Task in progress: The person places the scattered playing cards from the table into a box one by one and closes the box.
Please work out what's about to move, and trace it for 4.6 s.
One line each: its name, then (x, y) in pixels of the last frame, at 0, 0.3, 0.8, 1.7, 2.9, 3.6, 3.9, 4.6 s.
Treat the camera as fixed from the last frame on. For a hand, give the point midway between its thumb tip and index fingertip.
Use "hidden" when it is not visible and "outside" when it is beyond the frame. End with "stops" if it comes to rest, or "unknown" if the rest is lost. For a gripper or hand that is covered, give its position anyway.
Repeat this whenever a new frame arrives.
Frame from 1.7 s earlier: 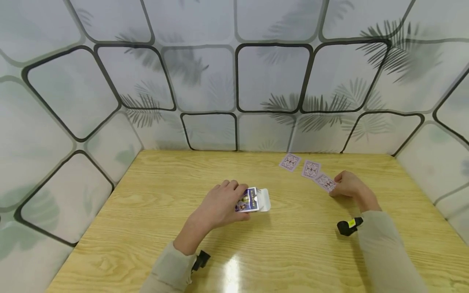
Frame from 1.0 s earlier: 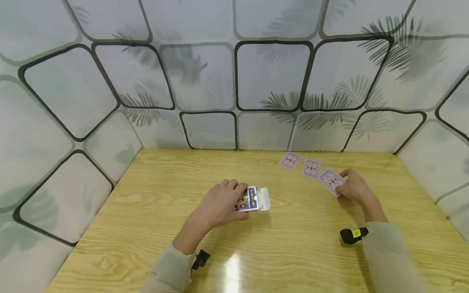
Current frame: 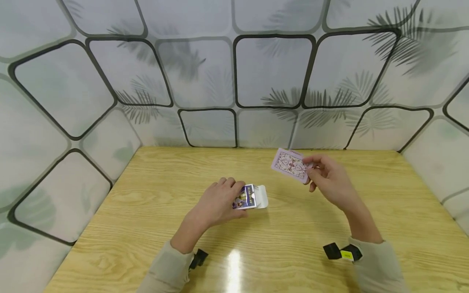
pink-backed playing card: (292, 166) (283, 174) (278, 193) (277, 197) (266, 198) (263, 201) stops
left hand: (246, 199) (247, 199) (248, 200) (249, 202) (251, 202) (251, 204) stops
right hand: (305, 166) (298, 174) (290, 187) (288, 190) (278, 188) (272, 190) (271, 190) (266, 191)

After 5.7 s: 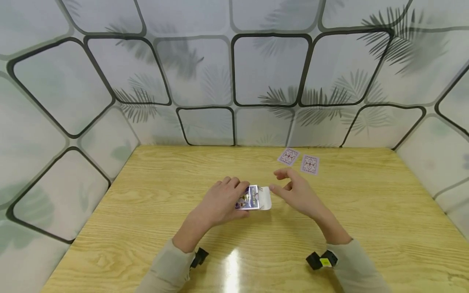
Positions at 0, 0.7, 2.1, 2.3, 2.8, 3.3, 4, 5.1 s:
pink-backed playing card: (310, 164) (309, 164) (301, 176) (297, 175) (273, 187) (271, 189) (265, 193) (260, 194)
right hand: (272, 180) (301, 170) (309, 168) (304, 168) (282, 179) (280, 182) (274, 183) (270, 191)

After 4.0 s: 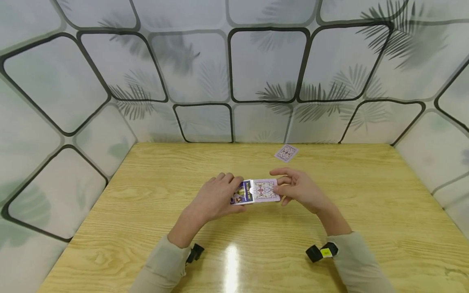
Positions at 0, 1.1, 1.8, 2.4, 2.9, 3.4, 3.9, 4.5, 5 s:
pink-backed playing card: (287, 153) (287, 153) (287, 153) (287, 153) (287, 153) (287, 153) (287, 153) (286, 158) (286, 174)
right hand: (272, 180) (268, 188) (264, 183) (261, 186) (259, 187) (260, 186) (275, 166) (276, 163) (289, 182)

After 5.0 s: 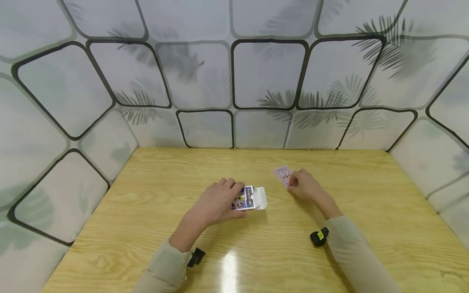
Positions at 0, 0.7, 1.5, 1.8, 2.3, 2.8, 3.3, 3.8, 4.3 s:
purple playing card box: (241, 199) (239, 198) (238, 196) (238, 197) (240, 196) (246, 187) (254, 189) (260, 192) (264, 196)
pink-backed playing card: (286, 177) (283, 186) (274, 184) (268, 189) (257, 193) hidden hidden hidden hidden
left hand: (245, 202) (243, 201) (242, 199) (242, 199) (245, 198) (249, 186) (259, 183) (251, 175) (258, 186)
right hand: (289, 186) (293, 189) (285, 181) (281, 186) (266, 185) (259, 181) (264, 180) (270, 175) (275, 172)

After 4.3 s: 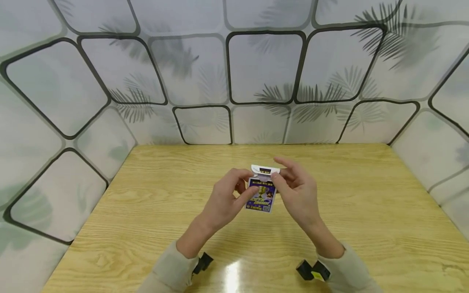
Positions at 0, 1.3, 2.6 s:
purple playing card box: (261, 193) (259, 196) (259, 182)
right hand: (272, 168) (269, 175) (263, 183)

